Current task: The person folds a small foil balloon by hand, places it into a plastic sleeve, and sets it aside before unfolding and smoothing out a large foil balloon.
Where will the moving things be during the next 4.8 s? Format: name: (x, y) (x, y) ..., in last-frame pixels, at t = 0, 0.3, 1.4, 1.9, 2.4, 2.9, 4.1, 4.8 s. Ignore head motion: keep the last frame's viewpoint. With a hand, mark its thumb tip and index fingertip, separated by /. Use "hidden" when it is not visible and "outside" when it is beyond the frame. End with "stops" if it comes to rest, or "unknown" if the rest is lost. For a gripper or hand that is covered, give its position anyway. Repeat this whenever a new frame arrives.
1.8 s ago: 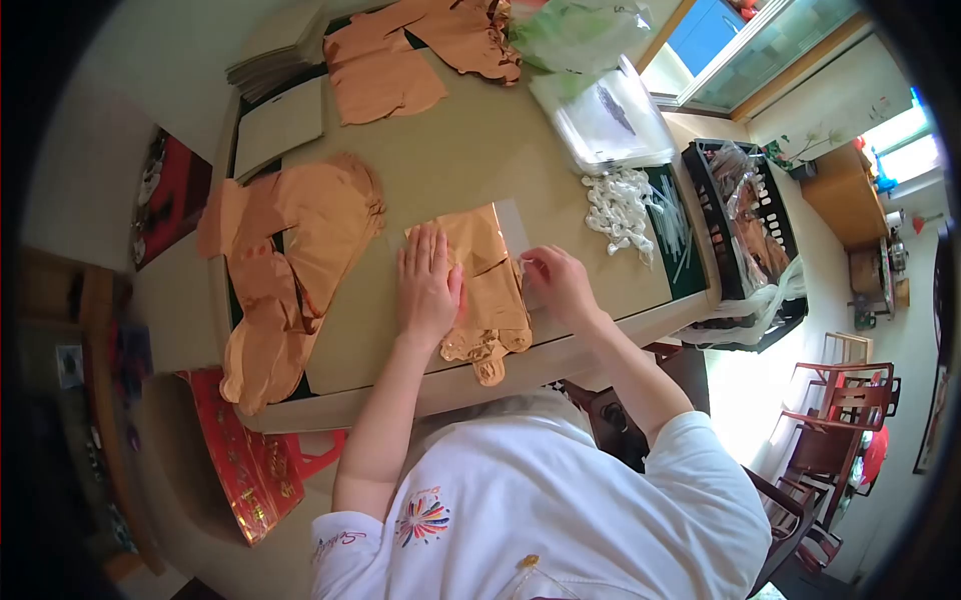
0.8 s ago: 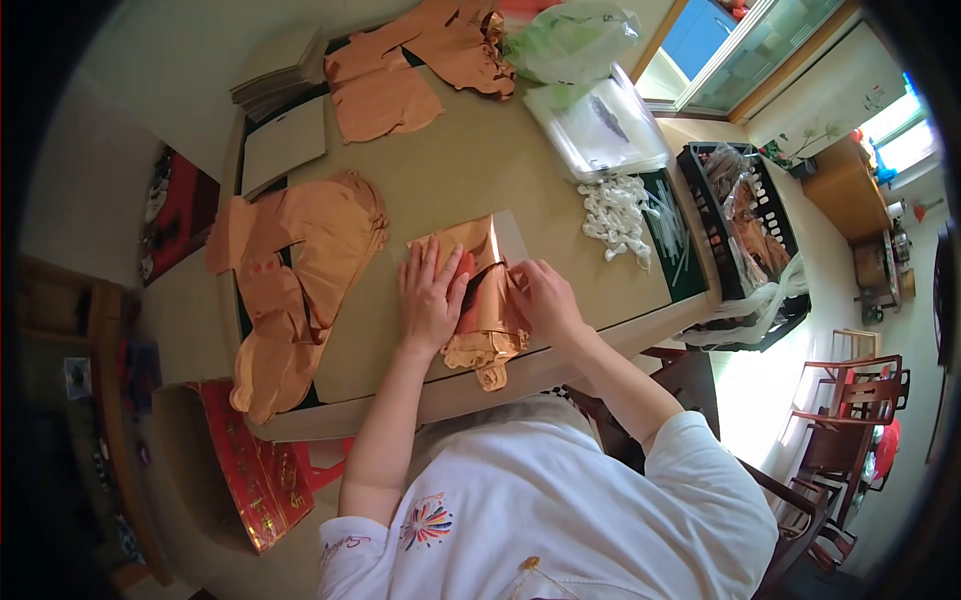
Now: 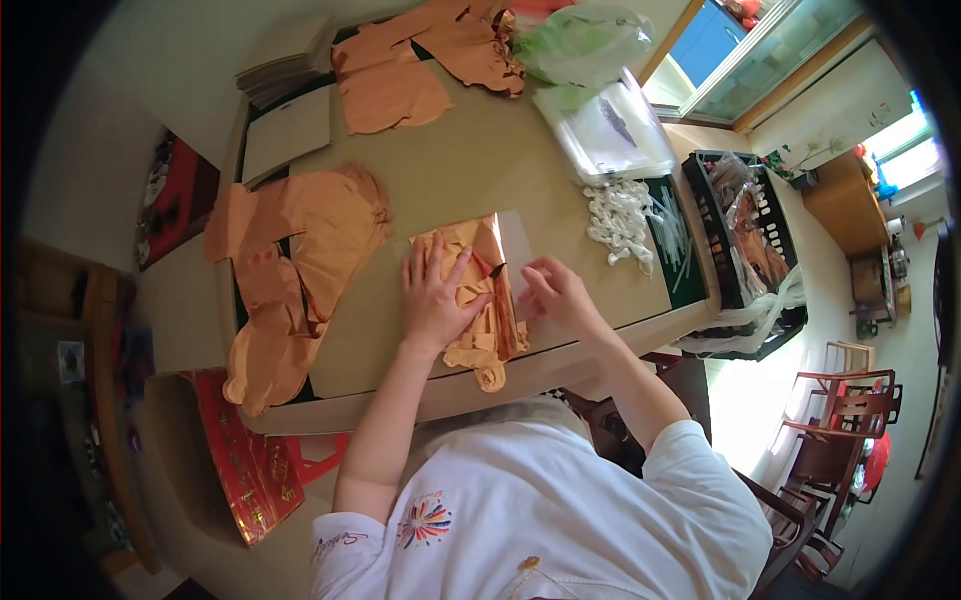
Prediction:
small rose-gold foil balloon: (479, 288) (480, 286) (477, 301) (477, 297) (461, 245) (439, 183) (463, 278) (476, 291)
grey cardboard backing card: (515, 247) (515, 247) (515, 247) (515, 247) (515, 247) (472, 275) (514, 255) (514, 255)
left hand: (488, 297)/(469, 246) (489, 298)/(470, 249) (472, 275)/(455, 237) (466, 272)/(448, 240) (414, 264)/(398, 236) (452, 273)/(448, 249) (480, 285)/(465, 247) (459, 244)/(441, 214)
right hand: (518, 287)/(518, 278) (518, 291)/(520, 273) (484, 257)/(481, 224) (497, 251)/(503, 231) (498, 167)/(484, 167) (504, 260)/(492, 237) (449, 223)/(437, 203) (467, 251)/(450, 225)

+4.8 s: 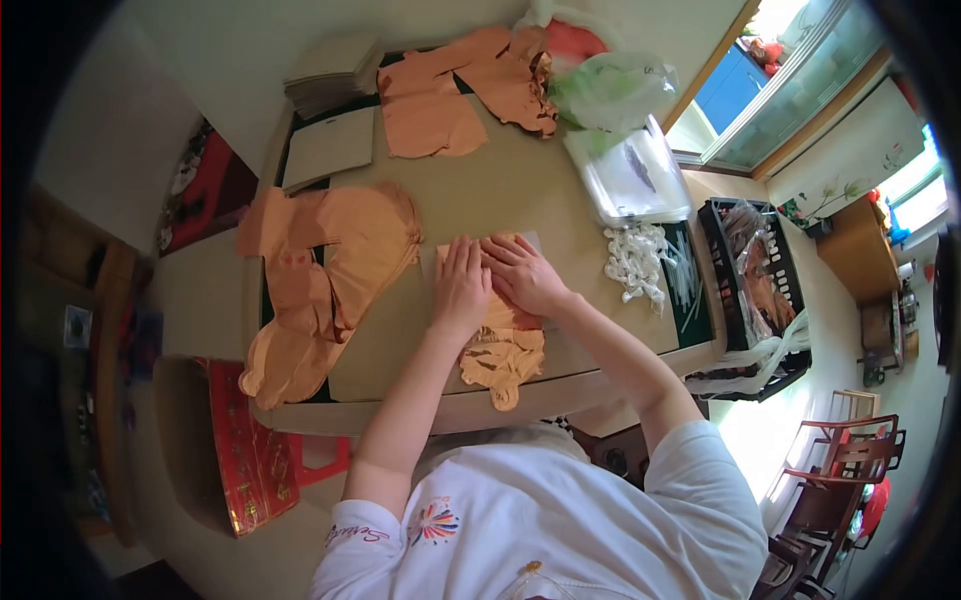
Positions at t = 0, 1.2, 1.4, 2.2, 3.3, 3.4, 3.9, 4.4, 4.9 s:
small rose-gold foil balloon: (499, 315) (498, 305) (498, 293) (499, 249) (490, 247) (490, 247) (491, 240) (496, 256) (493, 240)
grey cardboard backing card: (529, 243) (534, 267) (536, 272) (552, 325) (523, 346) (523, 346) (531, 346) (558, 365) (527, 352)
right hand: (492, 277)/(479, 252) (537, 292)/(549, 281) (541, 296)/(557, 281) (600, 315)/(606, 310) (521, 244)/(529, 243) (514, 248)/(518, 244) (505, 311)/(499, 293) (579, 324)/(598, 289) (556, 282)/(566, 276)

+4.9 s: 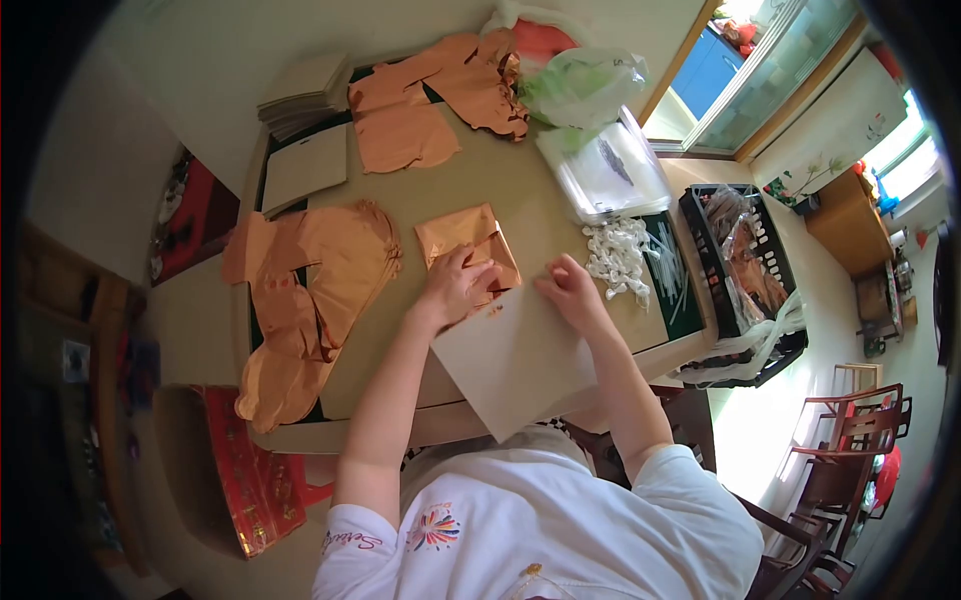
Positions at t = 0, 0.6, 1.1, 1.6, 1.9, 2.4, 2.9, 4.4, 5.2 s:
small rose-gold foil balloon: (468, 249) (463, 240) (464, 247) (476, 243) (473, 244) (468, 243) (464, 247) (470, 244) (470, 229)
grey cardboard backing card: (514, 357) (495, 332) (485, 337) (492, 335) (495, 333) (496, 332) hidden (488, 335) (484, 323)
left hand: (491, 276)/(484, 263) (481, 277)/(483, 265) (430, 254)/(416, 235) (480, 232)/(462, 205) (502, 238)/(481, 207) (512, 237)/(482, 202) (427, 221)/(412, 211) (452, 257)/(450, 259) (451, 250)/(449, 244)
right hand: (536, 286)/(545, 278) (527, 272)/(529, 254) (487, 333)/(475, 307) stops

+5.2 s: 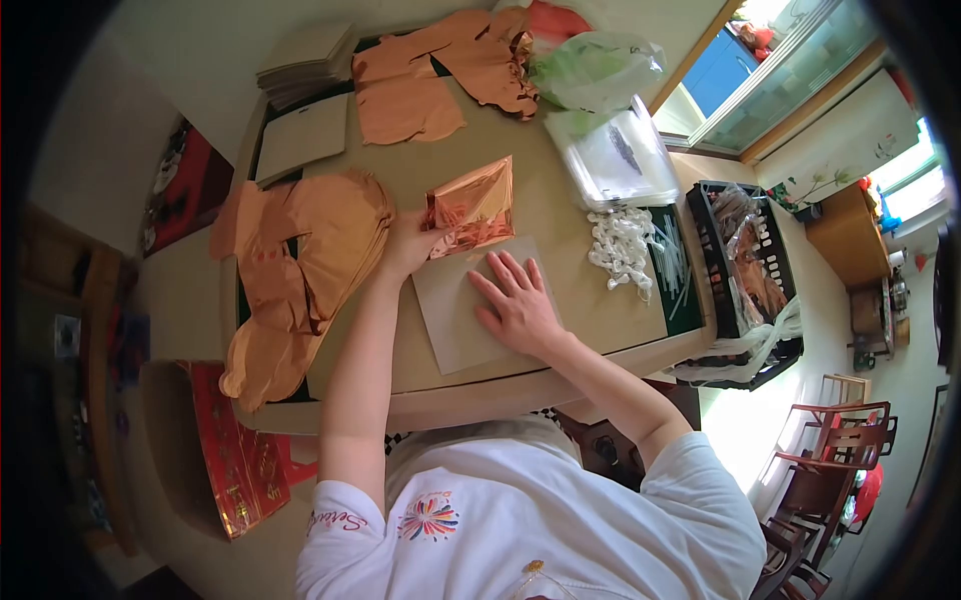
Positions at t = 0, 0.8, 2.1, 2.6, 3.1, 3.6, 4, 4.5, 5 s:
small rose-gold foil balloon: (471, 207) (489, 284) (478, 306) (478, 304) (466, 213) (463, 212) (460, 217) (458, 209) (456, 205)
grey cardboard backing card: (480, 306) (482, 337) (484, 353) (484, 353) (481, 319) (485, 318) (482, 321) (475, 316) (476, 303)
left hand: (450, 228)/(449, 221) (449, 296)/(457, 284) (429, 313)/(459, 291) (449, 306)/(466, 283) (450, 241)/(446, 239) (445, 239)/(439, 236) (440, 237)/(431, 232) (438, 239)/(432, 235) (439, 238)/(438, 230)
right hand: (480, 310)/(476, 272) (522, 316)/(509, 291) unknown

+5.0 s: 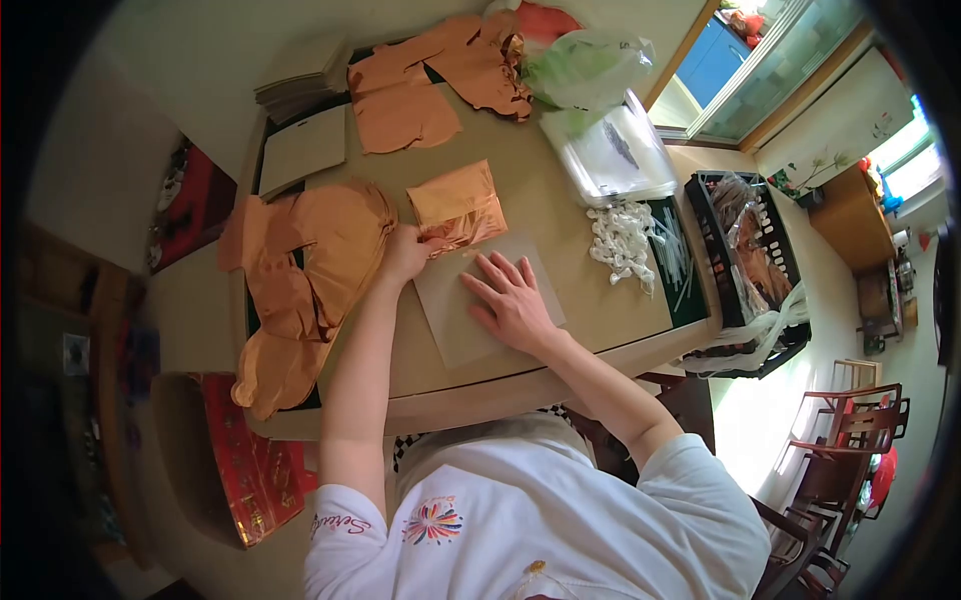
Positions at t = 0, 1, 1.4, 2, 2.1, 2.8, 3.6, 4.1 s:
small rose-gold foil balloon: (456, 208) (489, 270) (489, 277) (474, 287) (475, 285) (472, 287) (475, 286) (483, 284)
grey cardboard backing card: (480, 303) (486, 322) (496, 326) (486, 337) (479, 336) (473, 336) (486, 339) (500, 329)
left hand: (441, 242)/(440, 235) (446, 271)/(449, 264) (442, 283)/(447, 273) (428, 272)/(428, 252) (421, 269)/(418, 257) (424, 258)/(420, 254) (478, 296)/(460, 259) (488, 308)/(454, 259)
right hand: (474, 309)/(466, 275) (479, 312)/(473, 283) (544, 296)/(532, 282) (477, 282)/(474, 246) (477, 282)/(474, 245) (475, 285)/(476, 246) (486, 281)/(478, 248) (533, 252)/(537, 245)

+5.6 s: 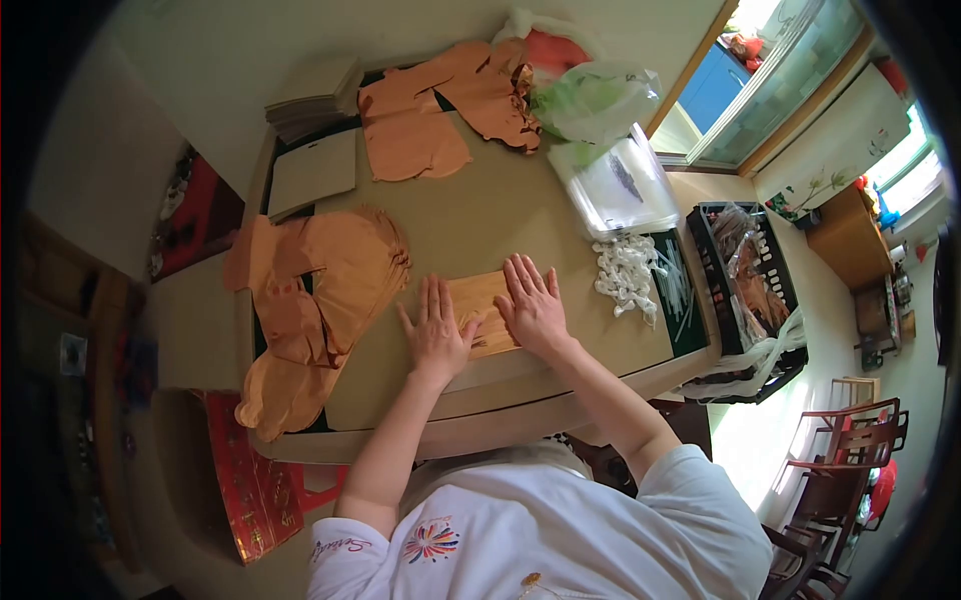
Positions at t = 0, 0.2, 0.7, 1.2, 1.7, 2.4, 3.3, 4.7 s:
grey cardboard backing card: (490, 367) (490, 367) (490, 367) (490, 367) (542, 335) (536, 267) (464, 349) (464, 349)
left hand: (473, 318)/(441, 280) (466, 320)/(436, 281) (461, 319)/(434, 282) (462, 318)/(434, 281) (465, 318)/(433, 283) (492, 366)/(489, 322) (434, 298)/(427, 271) (479, 302)/(450, 265)
right hand: (499, 298)/(512, 261) (494, 296)/(501, 262) (531, 288)/(529, 262) (556, 357)/(553, 327) (585, 337)/(590, 333) (540, 295)/(540, 287) (493, 292)/(485, 265) (493, 293)/(493, 253)

